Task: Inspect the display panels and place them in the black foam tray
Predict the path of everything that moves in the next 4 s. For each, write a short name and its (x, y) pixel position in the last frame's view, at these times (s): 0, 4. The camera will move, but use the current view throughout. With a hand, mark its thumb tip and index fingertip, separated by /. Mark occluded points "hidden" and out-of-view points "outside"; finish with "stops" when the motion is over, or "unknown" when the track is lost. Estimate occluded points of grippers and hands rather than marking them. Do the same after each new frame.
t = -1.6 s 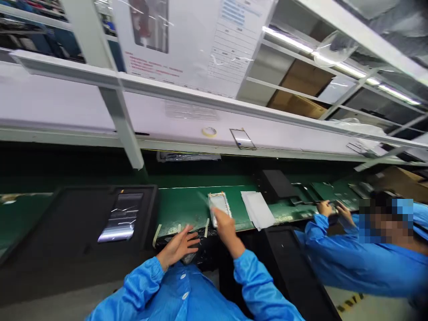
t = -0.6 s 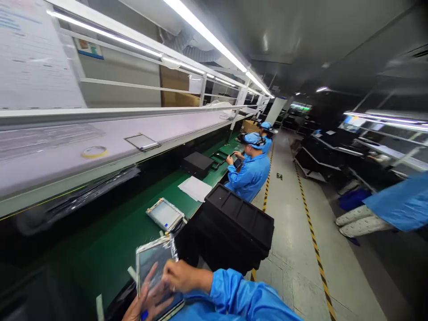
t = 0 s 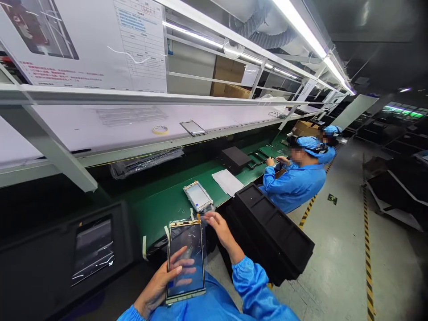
gold-edged glass touch panel: (186, 261) (196, 126)
left hand: (180, 265)/(186, 248) (178, 237)/(179, 240)
right hand: (211, 218)/(208, 215) (203, 123)/(204, 121)

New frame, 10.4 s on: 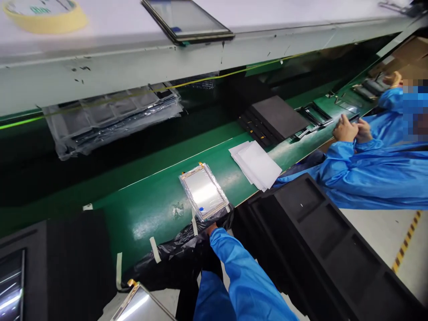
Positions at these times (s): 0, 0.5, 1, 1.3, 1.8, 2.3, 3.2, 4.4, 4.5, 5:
gold-edged glass touch panel: hidden hidden (155, 314) (181, 281) (216, 22) (192, 18) (186, 13) stops
gold-edged glass touch panel: (204, 192) (204, 192) (204, 192) (204, 192) (204, 192) (204, 192) (204, 192) (204, 187) (203, 189) (184, 212)

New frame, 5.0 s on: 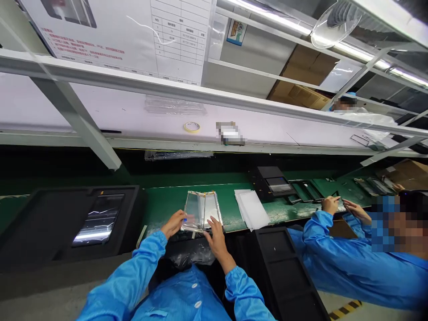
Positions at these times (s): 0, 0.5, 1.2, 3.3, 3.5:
gold-edged glass touch panel: (195, 212) (165, 239) (141, 278) (120, 288) (128, 280)
clear protective film: hidden (166, 239) (140, 277) (188, 255) (186, 253)
left hand: (190, 216)/(186, 215) (155, 248)/(163, 237) (125, 296)/(145, 257) (119, 291)/(125, 296) (127, 284)/(132, 288)
right hand: (205, 233)/(206, 222) (158, 270)/(162, 261) (149, 265)/(153, 268) (191, 244)/(194, 244) (197, 247)/(197, 242)

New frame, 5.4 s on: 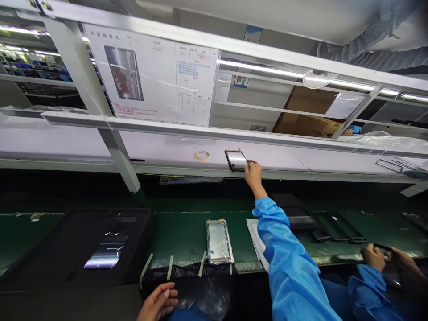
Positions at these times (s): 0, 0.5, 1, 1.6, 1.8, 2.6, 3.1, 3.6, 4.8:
gold-edged glass touch panel: (219, 241) (219, 241) (219, 241) (215, 238) (206, 246) (174, 305) (146, 315) (148, 318) (134, 319)
clear protective film: hidden hidden hidden hidden hidden (166, 312) (229, 247) (178, 288) outside
left hand: (168, 286)/(173, 285) (170, 285)/(174, 287) (155, 295)/(162, 296) (157, 292)/(163, 292) (185, 261)/(190, 260) outside/(170, 290) outside outside (128, 318)/outside
right hand: (244, 167)/(244, 163) (211, 268)/(211, 244) unknown

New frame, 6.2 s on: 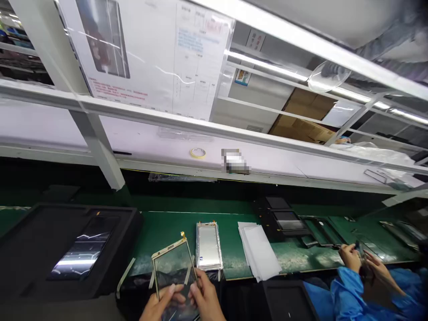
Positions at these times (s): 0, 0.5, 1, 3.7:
gold-edged glass touch panel: (175, 275) (240, 159) (237, 161) (76, 137)
right hand: (194, 282)/(191, 270) (249, 161)/(250, 158) (228, 173)/(229, 167) outside

